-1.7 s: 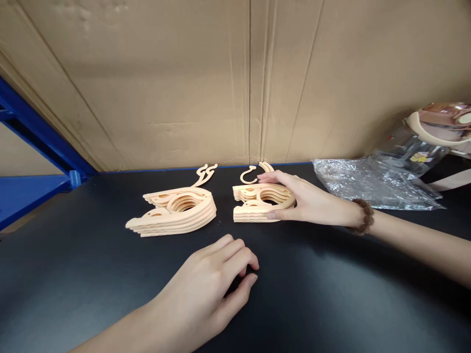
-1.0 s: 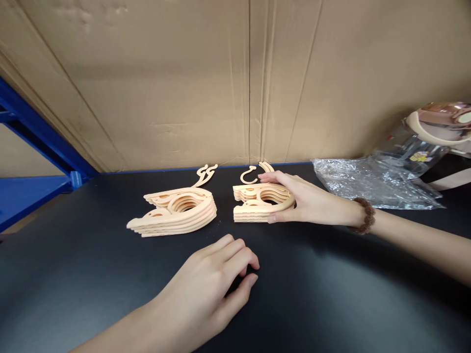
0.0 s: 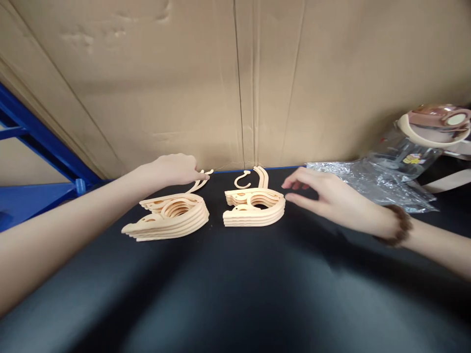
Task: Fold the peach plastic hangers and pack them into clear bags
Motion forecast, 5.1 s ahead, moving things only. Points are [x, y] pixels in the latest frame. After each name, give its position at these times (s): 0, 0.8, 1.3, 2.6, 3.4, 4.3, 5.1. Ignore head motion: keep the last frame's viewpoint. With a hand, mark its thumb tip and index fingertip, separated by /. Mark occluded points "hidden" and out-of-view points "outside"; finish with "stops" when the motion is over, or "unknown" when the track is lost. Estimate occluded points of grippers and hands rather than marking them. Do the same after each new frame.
peach plastic hanger hook: [239, 180] [239, 180] [239, 180] hidden [267, 314] [266, 310] [266, 310]
long peach hanger arm: [261, 176] [279, 180] [321, 198] [327, 238] [338, 250] stops
long peach hanger arm: [266, 176] [281, 176] [323, 192] [329, 232] [339, 241] stops
short curved peach hanger end piece: [202, 181] [221, 172] [237, 161] hidden [257, 258] [267, 297] [260, 278]
short curved peach hanger end piece: [197, 181] [219, 169] [235, 157] hidden [248, 250] [260, 285] [259, 270]
left hand: [211, 178]/[197, 181] [222, 185]/[218, 179] [241, 169]/[236, 166] unknown
right hand: [287, 195]/[286, 193] [272, 178]/[272, 170] [322, 200]/[317, 190] [314, 242]/[315, 236] outside/[307, 349] [277, 302]/[282, 290] [283, 289]/[283, 292]

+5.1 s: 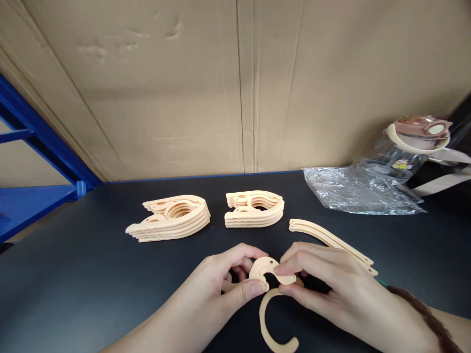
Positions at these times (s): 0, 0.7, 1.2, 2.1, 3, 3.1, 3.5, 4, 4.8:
peach plastic hanger hook: [266, 308] [266, 308] [266, 308] [266, 308] [276, 295] [286, 278] [313, 181] [307, 206] [300, 227]
long peach hanger arm: [331, 243] [331, 243] [332, 243] [332, 242] [301, 228] [301, 228] [338, 248] [306, 308] [273, 291]
long peach hanger arm: [333, 236] [333, 236] [333, 236] [334, 237] [336, 273] stops
short curved peach hanger end piece: [261, 273] [257, 276] [245, 253] [239, 254] [245, 246] stops
short curved peach hanger end piece: [261, 264] [263, 263] [250, 243] [243, 244] [239, 244] stops
left hand: [272, 281]/[277, 273] [262, 287]/[272, 262] [241, 255]/[254, 242] [228, 255]/[245, 243] [251, 279]/[272, 281] [248, 279]/[270, 284] [350, 301]/[336, 249] outside/[314, 299] [262, 294]/[269, 301]
right hand: [283, 284]/[283, 286] [285, 275]/[287, 278] [285, 250]/[279, 244] [316, 238]/[328, 242] [304, 278]/[305, 290] [310, 266]/[313, 276] [317, 203]/[312, 199] [307, 233]/[311, 233] [295, 249]/[294, 250]

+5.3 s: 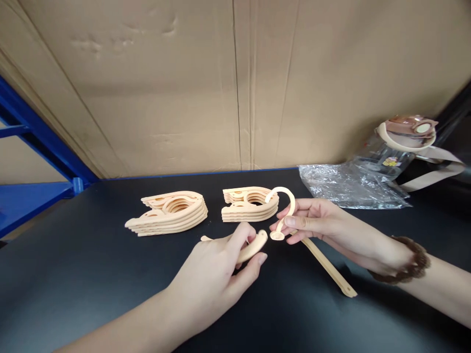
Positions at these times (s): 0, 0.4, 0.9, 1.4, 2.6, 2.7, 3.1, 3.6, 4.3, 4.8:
peach plastic hanger hook: [290, 204] [285, 208] [281, 215] [284, 217] [286, 218] [284, 218] [259, 210] [254, 212] [263, 222] [265, 223]
long peach hanger arm: [244, 253] [240, 253] [239, 248] [238, 249] [235, 257] [230, 261] [241, 257] [234, 264] [230, 282] [231, 283]
long peach hanger arm: [322, 258] [322, 258] [322, 258] [322, 258] [322, 258] [322, 258] [322, 256] [288, 248] [282, 261] [281, 262]
left hand: [257, 254]/[250, 259] [257, 252]/[255, 260] [264, 258]/[263, 261] [267, 256]/[264, 259] [264, 260]/[266, 258] [257, 259]/[270, 245] [249, 251]/[259, 246] [253, 237]/[263, 252] [268, 253]/[274, 262] [263, 255]/[271, 269]
right hand: [281, 223]/[277, 227] [281, 223]/[273, 220] [277, 229]/[276, 229] [275, 234]/[279, 232] [274, 240]/[279, 215] [278, 235]/[280, 212] [296, 236]/[305, 237] [285, 245]/[294, 258] [277, 265]/[283, 266] [278, 266]/[281, 264]

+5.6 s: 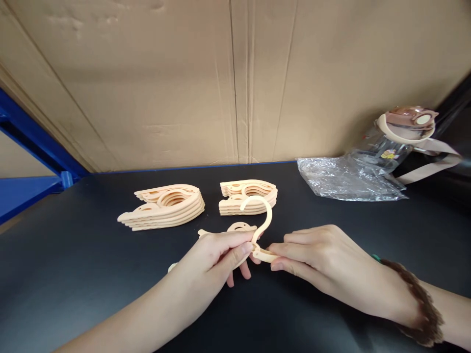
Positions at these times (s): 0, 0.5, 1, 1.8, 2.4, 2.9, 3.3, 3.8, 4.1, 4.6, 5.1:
peach plastic hanger hook: [267, 213] [267, 217] [270, 224] [282, 227] [297, 225] [297, 227] [294, 224] [290, 220] [287, 219] [285, 216] [284, 215]
long peach hanger arm: [215, 266] [210, 268] [205, 267] [283, 284] [306, 246] [301, 245] [302, 247] [283, 264] stops
long peach hanger arm: [280, 258] [279, 262] [285, 257] [289, 222] [299, 215] [291, 218] [297, 215] [293, 212] [290, 210] [290, 204] [289, 204]
short curved peach hanger end piece: [229, 238] [229, 238] [229, 238] [229, 238] [245, 234] [245, 237] [249, 246] [250, 265] [255, 265] [250, 267] [250, 269]
left hand: [255, 242]/[259, 270] [250, 247]/[250, 276] [256, 266]/[245, 280] [264, 283]/[273, 275] [236, 235]/[243, 227] [222, 239]/[239, 235] [248, 247]/[247, 239] [246, 268]/[240, 289] [253, 273]/[245, 293] [254, 273]/[241, 285] [267, 271]/[245, 280]
right hand: [274, 262]/[271, 267] [273, 264]/[278, 277] [273, 262]/[280, 260] [301, 234]/[300, 244] [309, 213]/[305, 219] [296, 239]/[297, 240] [295, 245]/[299, 258] [289, 263]/[297, 277] [288, 266]/[297, 280] [285, 261]/[295, 273] [283, 263]/[295, 275]

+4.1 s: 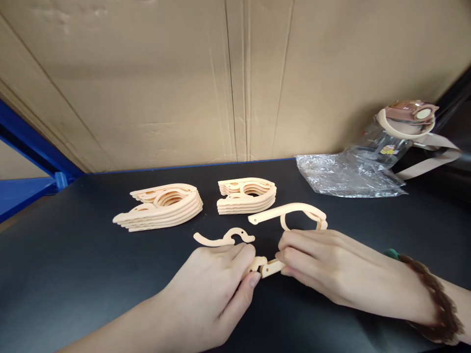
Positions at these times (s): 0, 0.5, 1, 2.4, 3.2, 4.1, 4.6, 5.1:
peach plastic hanger hook: [286, 218] [284, 214] [283, 214] [288, 214] [335, 234] [337, 233] [327, 234] [305, 227]
long peach hanger arm: [282, 264] [281, 260] [281, 261] [290, 261] [299, 266] [310, 292] [299, 290] [298, 290]
long peach hanger arm: [288, 208] [289, 202] [288, 202] [294, 203] [357, 249] [347, 249] [342, 248] [331, 244]
short curved peach hanger end piece: [253, 266] [248, 268] [248, 270] [254, 265] [251, 263] [248, 257] [283, 271] [290, 278]
left hand: [252, 273]/[243, 293] [253, 273]/[240, 286] [265, 271]/[243, 280] [259, 267]/[249, 270] [254, 263]/[247, 270] [243, 300]/[276, 288] [278, 311]/[264, 299] [264, 285]/[275, 267]
right hand: [287, 265]/[296, 279] [284, 260]/[294, 272] [282, 262]/[294, 274] [283, 268]/[287, 267] [305, 209]/[306, 198] unknown

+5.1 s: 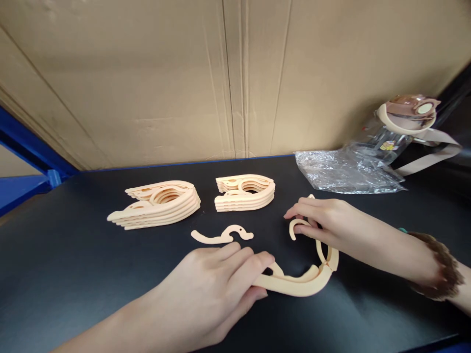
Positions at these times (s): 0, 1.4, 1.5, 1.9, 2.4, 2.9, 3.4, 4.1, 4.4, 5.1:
peach plastic hanger hook: [303, 224] [306, 256] [309, 256] [310, 256] [301, 281] [293, 253] [264, 261] hidden hidden hidden
long peach hanger arm: [296, 287] [275, 269] [275, 270] [279, 273] [277, 286] [278, 286] [248, 237] [243, 232] [247, 236] [247, 239]
long peach hanger arm: [330, 240] [347, 284] [351, 282] [353, 281] [339, 299] [347, 283] [303, 341] [243, 267] [256, 264] [265, 267]
short curved peach hanger end piece: [288, 277] [263, 238] [264, 239] [268, 240] [265, 240] [262, 240] [254, 236] [250, 230] [254, 236] [253, 243]
short curved peach hanger end piece: [223, 236] [235, 228] [235, 232] [218, 225] [253, 270] [340, 223] [315, 227] [287, 228] [278, 238] [299, 250]
left hand: [262, 283]/[273, 265] [228, 238]/[231, 232] [226, 240]/[228, 238] [193, 250]/[218, 230] [245, 258]/[254, 269] [277, 304]/[292, 289] outside/[284, 269] [252, 265]/[260, 257] [249, 261]/[248, 278] [256, 268]/[248, 279]
right hand: [295, 222]/[288, 227] [285, 234]/[291, 242] [288, 232]/[294, 241] [290, 236]/[297, 244] [279, 254]/[263, 243] [309, 190]/[301, 203] [300, 204]/[290, 200] [286, 230]/[274, 233] [284, 243]/[260, 221] [280, 265]/[280, 253]

